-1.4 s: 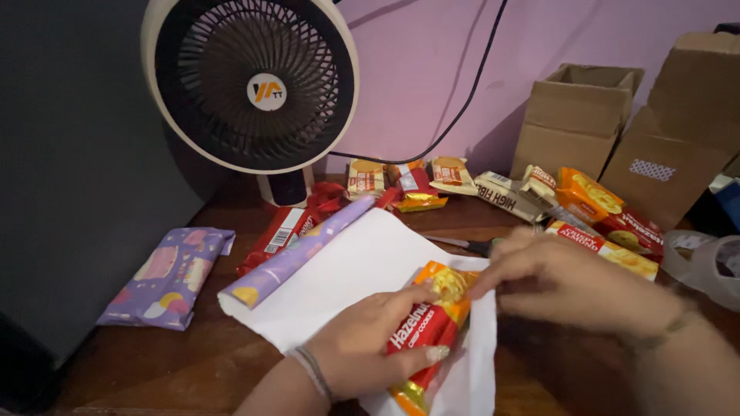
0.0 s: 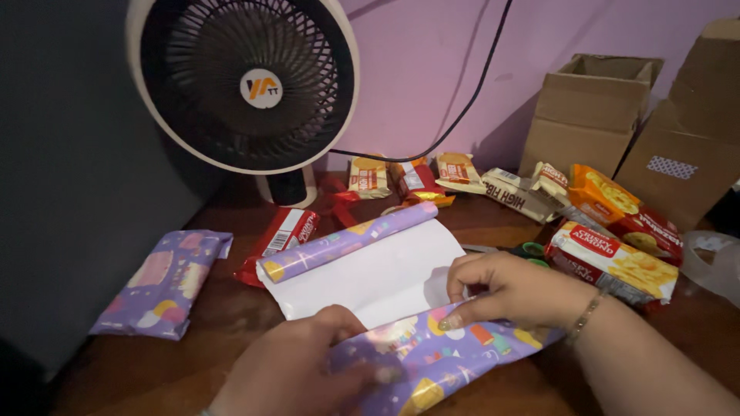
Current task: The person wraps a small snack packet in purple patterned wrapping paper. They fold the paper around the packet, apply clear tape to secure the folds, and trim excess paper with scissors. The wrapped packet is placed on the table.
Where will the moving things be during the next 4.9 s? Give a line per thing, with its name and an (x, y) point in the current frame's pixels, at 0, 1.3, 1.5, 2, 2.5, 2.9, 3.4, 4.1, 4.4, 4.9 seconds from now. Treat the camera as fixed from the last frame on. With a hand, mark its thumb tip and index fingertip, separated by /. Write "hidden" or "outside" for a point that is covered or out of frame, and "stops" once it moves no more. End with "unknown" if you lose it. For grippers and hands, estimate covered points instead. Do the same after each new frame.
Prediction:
small piece of clear tape: hidden hidden hidden hidden (529, 253) (420, 267) (407, 246) (409, 243) (412, 252) (416, 255)
left hand: (370, 370)/(351, 342) (428, 375)/(414, 303) (444, 341)/(414, 305) (445, 352)/(417, 316) (430, 328)/(418, 312) (425, 286)/(407, 266) (391, 245)/(371, 218) (389, 257)/(361, 218) (398, 263)/(368, 216) (412, 267)/(380, 210)
right hand: (452, 329)/(467, 312) (538, 278)/(563, 278) (566, 289)/(599, 290) (574, 286)/(601, 291) (549, 264)/(541, 271) (434, 303)/(436, 273) (415, 292)/(423, 253) (437, 253)/(424, 222) (438, 257)/(426, 242) (440, 261)/(426, 238)

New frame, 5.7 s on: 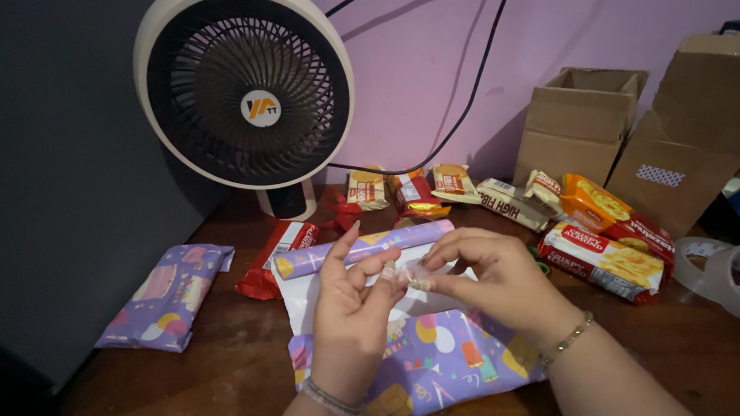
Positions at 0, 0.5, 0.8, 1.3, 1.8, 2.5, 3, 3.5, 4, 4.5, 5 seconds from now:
green and black scissors: (534, 260) (534, 260) (534, 260) (534, 260) (534, 260) (534, 260) (506, 281) (514, 274) (510, 276) (501, 271) (515, 234)
small piece of clear tape: (405, 274) (407, 266) (409, 268) (409, 276) (406, 274) (400, 266) (396, 229) (404, 226) stops
left hand: (389, 276)/(357, 232) (386, 277)/(347, 229) (386, 277)/(349, 227) (399, 284)/(356, 229) (387, 270)/(339, 233) (388, 276)/(372, 250) (383, 240)/(370, 222) (399, 233)/(387, 218) (392, 232)/(392, 231) (391, 231)/(394, 230) (390, 227)/(396, 229)
right hand: (434, 285)/(432, 273) (432, 264)/(439, 264) (449, 249)/(424, 237) (427, 279)/(427, 273) (431, 265)/(425, 267) (535, 268)/(533, 265) (515, 263)/(518, 262) (517, 267)/(524, 260) (530, 262)/(516, 253) (523, 266)/(508, 252) (543, 242)/(537, 225)

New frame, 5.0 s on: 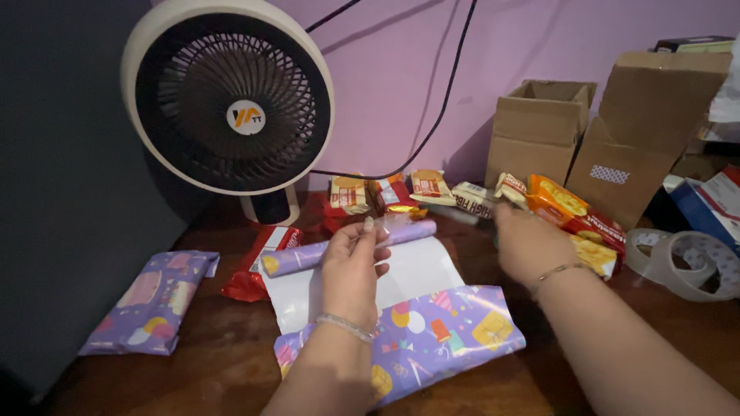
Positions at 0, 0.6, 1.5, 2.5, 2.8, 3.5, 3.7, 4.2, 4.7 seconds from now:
green and black scissors: (480, 223) (437, 257) (421, 247) (473, 263) stops
small piece of clear tape: (385, 223) (371, 220) (366, 213) (334, 217) (335, 214) (354, 223) (361, 222) (385, 221) (406, 225)
left hand: (370, 225)/(375, 228) (357, 227)/(361, 227) (361, 227)/(364, 226) (322, 224)/(327, 222) (326, 224)/(330, 223) (345, 229)/(345, 226) (353, 226)/(354, 224) (376, 228)/(381, 227) (383, 234)/(333, 212)
right hand: (511, 235)/(506, 219) (457, 252)/(449, 302) (428, 262)/(426, 278) (365, 308)/(362, 309) (363, 311)/(368, 312) (407, 291)/(408, 296) (473, 257)/(471, 244) (394, 221)/(392, 232) (416, 218)/(422, 222)

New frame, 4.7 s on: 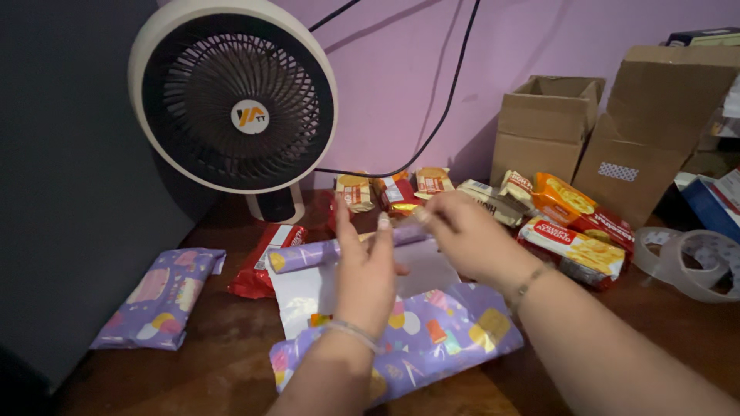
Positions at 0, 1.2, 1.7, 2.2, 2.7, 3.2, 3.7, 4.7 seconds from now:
red and orange hazelnut cookie packet: hidden hidden hidden hidden hidden (379, 300) (384, 348) (393, 354)
lilac patterned wrapping paper sheet: (387, 302) (376, 307) (371, 310) (368, 311) (366, 310) (358, 278) (373, 294) (369, 295)
small piece of clear tape: (410, 220) (404, 250) (385, 264) (385, 262) (385, 261) (394, 242) (382, 256) (385, 303)
left hand: (387, 227)/(339, 206) (357, 314)/(353, 316) (354, 308)/(350, 304) (377, 401)/(364, 319) (373, 390)/(361, 327) (339, 339)/(351, 314) (315, 308)/(330, 310) (354, 409)/(369, 377)
right hand: (420, 212)/(426, 216) (414, 308)/(409, 256) (425, 384)/(394, 273) (421, 378)/(390, 271) (434, 391)/(391, 271) (440, 357)/(402, 257) (417, 363)/(390, 267) outside/(397, 309)

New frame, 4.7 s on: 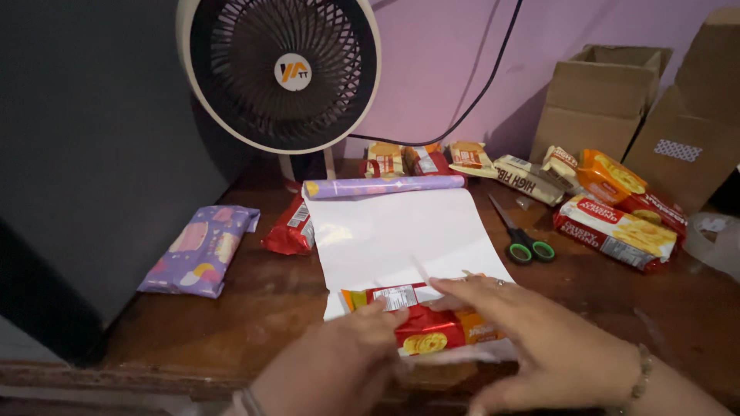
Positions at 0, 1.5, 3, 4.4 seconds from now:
red and orange hazelnut cookie packet: (425, 320) (421, 293) (405, 289) (423, 289)
small piece of clear tape: (421, 269) (452, 224) (439, 304) hidden
left hand: (383, 369)/(399, 340) (391, 325)/(379, 314) (417, 333)/(417, 319) (413, 301)/(401, 284)
right hand: (472, 401)/(433, 275) (460, 301)/(454, 239) (453, 305)/(464, 309) (474, 316)/(442, 298)

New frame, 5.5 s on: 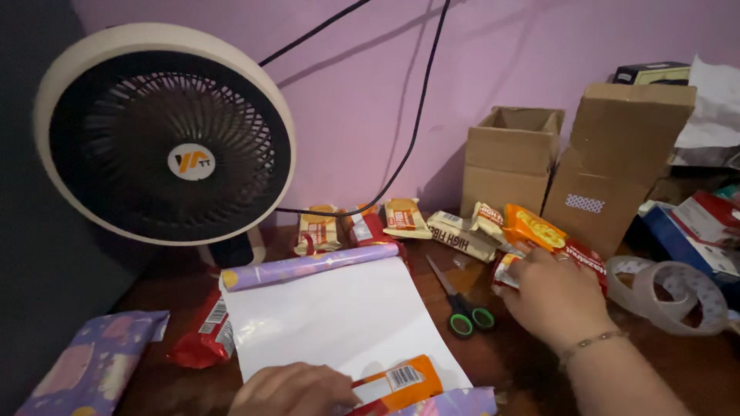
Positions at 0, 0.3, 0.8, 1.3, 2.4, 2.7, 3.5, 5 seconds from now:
red and orange hazelnut cookie packet: (364, 395) (369, 394) (377, 386) (373, 404) stops
red and white crispy almond packet: (538, 277) (557, 290) stops
left hand: (354, 413)/(340, 400) (377, 407)/(370, 379) outside/(403, 348) (574, 400)/(576, 396) (578, 387)/(555, 376) outside/(586, 414) outside (549, 203)/(542, 204)
right hand: (502, 292)/(516, 278) (455, 314)/(459, 291) (608, 258)/(616, 249) (604, 367)/(618, 365) (592, 387)/(606, 382) (600, 382)/(620, 387) (617, 362)/(605, 368) (519, 393)/(495, 361)

